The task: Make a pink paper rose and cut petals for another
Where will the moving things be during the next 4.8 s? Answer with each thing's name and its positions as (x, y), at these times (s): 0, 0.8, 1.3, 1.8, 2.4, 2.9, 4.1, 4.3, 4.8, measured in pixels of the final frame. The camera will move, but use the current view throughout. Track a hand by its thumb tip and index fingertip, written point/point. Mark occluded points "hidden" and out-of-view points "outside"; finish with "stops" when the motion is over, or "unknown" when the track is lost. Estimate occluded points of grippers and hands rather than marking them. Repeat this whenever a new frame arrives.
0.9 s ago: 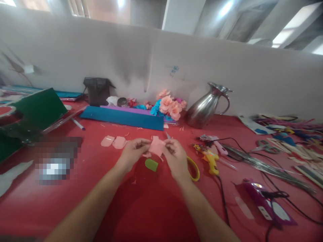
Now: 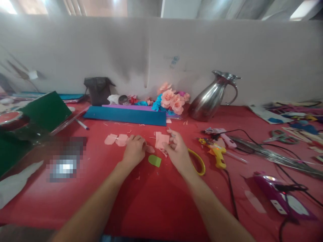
pink paper piece: (162, 141) (163, 140) (157, 142) (121, 124) (112, 123) (114, 123) (133, 132) (141, 134) (149, 137)
pink petal cutout: (150, 149) (151, 152) (151, 152) (148, 150) hidden hidden (147, 141) (148, 138) (150, 139)
left hand: (143, 146)/(146, 147) (149, 145)/(151, 140) (153, 142)/(151, 146) (121, 125)/(119, 126) (113, 124)/(109, 126) (115, 124)/(112, 126) (132, 131)/(131, 134) (141, 135)/(141, 137) (150, 139)/(152, 137)
right hand: (165, 142)/(167, 131) (166, 142)/(165, 134) (160, 144)/(160, 135) (150, 148)/(152, 149) (145, 141)/(144, 139) (139, 141)/(138, 139) (147, 138)/(151, 143) (150, 136)/(152, 136) (152, 138)/(153, 134)

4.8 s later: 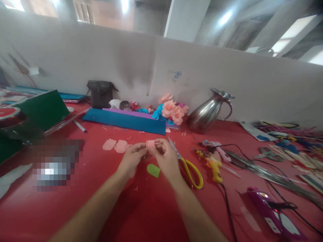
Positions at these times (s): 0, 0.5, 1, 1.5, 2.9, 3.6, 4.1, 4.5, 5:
pink paper piece: (151, 146) (150, 146) (148, 146) (151, 147) (150, 144) (148, 145) (147, 145) (145, 145) (143, 144)
left hand: (152, 148)/(153, 146) (151, 147)/(151, 148) (149, 146)/(149, 150) (152, 148)/(155, 147) (148, 146)/(146, 145) (147, 145)/(144, 152) (147, 145)/(144, 152) (148, 145)/(145, 152) (143, 146)/(142, 150)
right hand: (153, 147)/(155, 143) (154, 146)/(154, 143) (157, 144)/(158, 141) (153, 145)/(153, 145) (150, 147)/(149, 145) (150, 148)/(148, 149) (150, 149)/(149, 149) (152, 151)/(149, 146) (150, 154)/(143, 143)

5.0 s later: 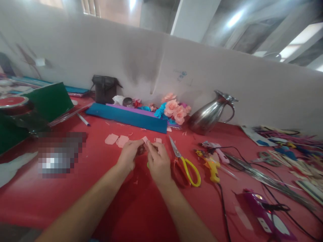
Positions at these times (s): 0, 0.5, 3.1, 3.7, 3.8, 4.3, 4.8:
yellow and orange scissors: (184, 164) (184, 164) (166, 178) (165, 179) (165, 179) (166, 179) (166, 184)
pink paper piece: (145, 141) (145, 140) (150, 142) (150, 142) (150, 142) (150, 144) (149, 149)
left hand: (145, 142)/(144, 145) (146, 140)/(145, 145) (150, 144)/(147, 146) (150, 143)/(143, 148) (150, 143)/(144, 148) (151, 145)/(147, 148) (151, 150)/(147, 149)
right hand: (152, 150)/(146, 139) (154, 149)/(147, 140) (169, 180)/(162, 169) unknown

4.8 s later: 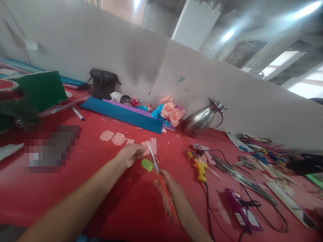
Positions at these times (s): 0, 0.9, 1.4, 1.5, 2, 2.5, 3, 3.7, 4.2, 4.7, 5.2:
yellow and orange scissors: (161, 180) (191, 169) stops
pink paper piece: (145, 147) (148, 144) (147, 143) (147, 143) (149, 143) (149, 143) (153, 144) (153, 143) (151, 144) (153, 142) (154, 147)
left hand: (147, 148)/(143, 147) (151, 145)/(146, 148) (146, 146)/(145, 145) (146, 145)/(145, 145) (148, 146)/(146, 145) (152, 147)/(149, 144) (150, 150)/(151, 142) (150, 147)/(154, 145) (149, 142)/(150, 143) (148, 148)/(148, 135) (150, 147)/(151, 147)
right hand: (159, 178)/(156, 175) (156, 155)/(155, 149) (152, 150)/(151, 147) (152, 150)/(151, 147) (155, 148)/(153, 146) (157, 149)/(152, 147) (159, 148)/(155, 148) (154, 151)/(152, 148) (156, 151)/(154, 150) (160, 149)/(158, 146) (159, 151)/(155, 149)

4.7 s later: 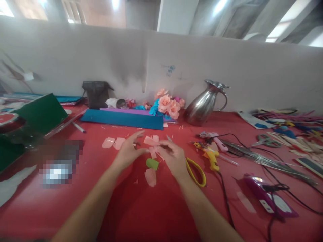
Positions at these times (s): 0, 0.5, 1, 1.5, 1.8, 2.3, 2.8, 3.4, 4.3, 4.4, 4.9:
yellow and orange scissors: (190, 165) (190, 165) (190, 165) (190, 165) (190, 165) (182, 161) (172, 163) (151, 167) stops
pink paper piece: (150, 141) (152, 145) (153, 149) (148, 143) (145, 141) (139, 139) (139, 136) (138, 136) (138, 137) (138, 137) (140, 140)
left hand: (147, 148)/(146, 134) (148, 146)/(150, 146) (153, 153)/(153, 155) (151, 149)/(150, 152) (148, 146)/(145, 149) (141, 141)/(139, 141) (140, 140)/(137, 140) (142, 140)/(139, 143) (142, 141)/(136, 144) (142, 141)/(136, 144) (144, 142)/(138, 147)
right hand: (159, 147)/(157, 144) (159, 149)/(154, 148) (156, 148)/(154, 145) (153, 149)/(153, 150) (165, 152)/(164, 155) (188, 171)/(185, 158) unknown

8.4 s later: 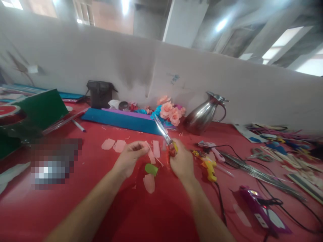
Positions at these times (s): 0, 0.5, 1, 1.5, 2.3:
yellow and orange scissors: (171, 146) (166, 150) (163, 152) (160, 156) (160, 159)
pink paper piece: (145, 146) (155, 155) (145, 145) (138, 141) (137, 141)
left hand: (149, 147)/(147, 149) (158, 159)/(153, 157) (148, 147)/(144, 148) (141, 141)/(139, 144) (143, 142)/(139, 144)
right hand: (167, 148)/(168, 142) (159, 154)/(160, 145) (157, 162)/(162, 146) (155, 163)/(156, 152) (160, 163)/(156, 158)

